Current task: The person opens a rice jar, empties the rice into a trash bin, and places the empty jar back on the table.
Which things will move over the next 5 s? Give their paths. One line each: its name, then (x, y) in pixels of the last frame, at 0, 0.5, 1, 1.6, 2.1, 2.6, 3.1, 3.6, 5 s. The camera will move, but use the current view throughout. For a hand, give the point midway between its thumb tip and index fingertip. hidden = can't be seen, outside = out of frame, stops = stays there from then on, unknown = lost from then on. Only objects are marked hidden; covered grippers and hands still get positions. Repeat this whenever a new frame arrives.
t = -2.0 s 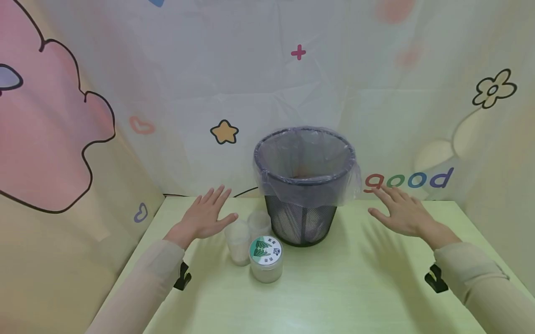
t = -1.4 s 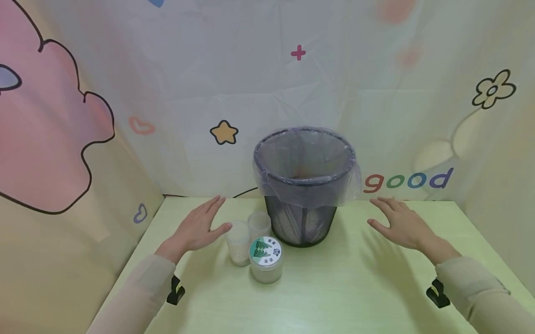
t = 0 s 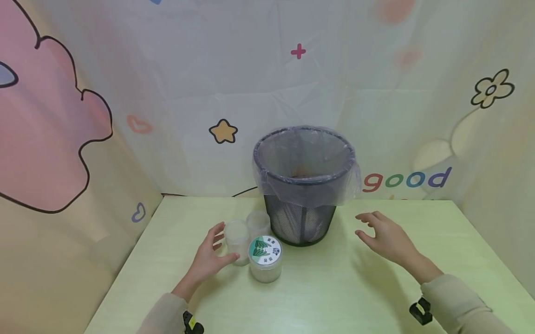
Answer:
clear plastic rice jar: (238, 245) (237, 244) (237, 243) (236, 242) (227, 236) (226, 232) (237, 232) (255, 240) (292, 252)
translucent plastic jar lid: (236, 230) (235, 230) (236, 230) (234, 229) (223, 223) (223, 218) (234, 218) (253, 223) (294, 235)
left hand: (235, 233) (243, 235) (243, 236) (241, 235) (233, 229) (233, 226) (244, 228) (260, 232) (296, 244)
right hand: (352, 223) (345, 227) (340, 232) (335, 236) (330, 238) (323, 239) (315, 242) (308, 242) (293, 225)

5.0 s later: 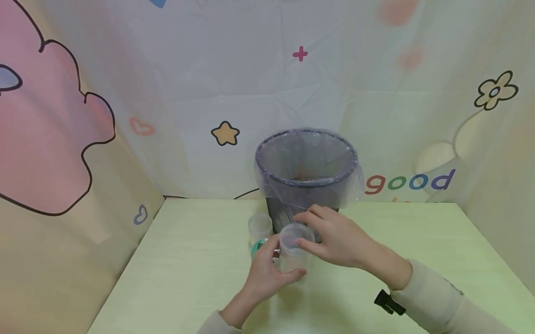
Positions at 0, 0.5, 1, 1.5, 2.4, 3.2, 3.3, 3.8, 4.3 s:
left hand: (298, 247) (304, 246) (305, 243) stops
right hand: (295, 228) (292, 230) (291, 231) (294, 231) (298, 242) (295, 235) (296, 235) (297, 238) (300, 241)

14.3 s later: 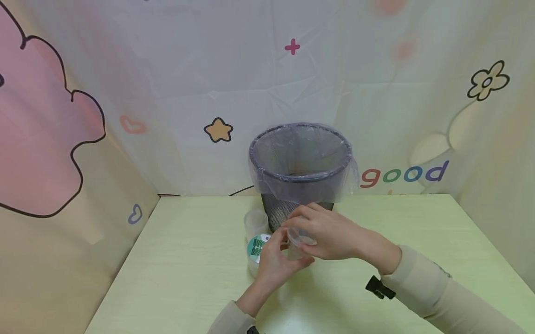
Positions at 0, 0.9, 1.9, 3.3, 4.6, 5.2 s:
clear plastic rice jar: (298, 248) (297, 248) (292, 236) (268, 231) (255, 230) (258, 231)
translucent plastic jar lid: (303, 232) (303, 233) (312, 224) (340, 238) stops
left hand: (304, 239) (305, 237) (296, 231) (273, 224) (260, 223) (262, 225)
right hand: (292, 232) (296, 235) (307, 223) (330, 235) stops

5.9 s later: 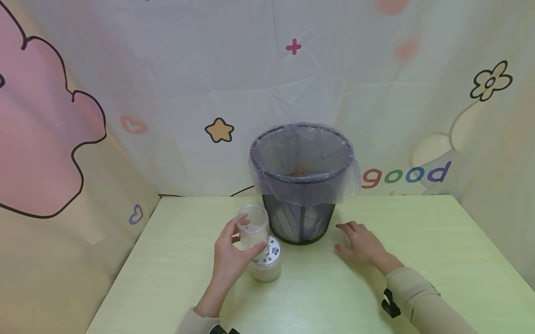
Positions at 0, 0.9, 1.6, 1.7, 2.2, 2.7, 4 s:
clear plastic rice jar: (254, 230) (243, 220) (240, 209) (239, 207) (237, 198) (235, 190) (228, 165)
left hand: (259, 225) (248, 215) (245, 204) (244, 203) (242, 194) (241, 187) (233, 165)
right hand: (334, 232) (347, 218) (362, 196) (363, 192) (363, 172) (361, 158) (343, 149)

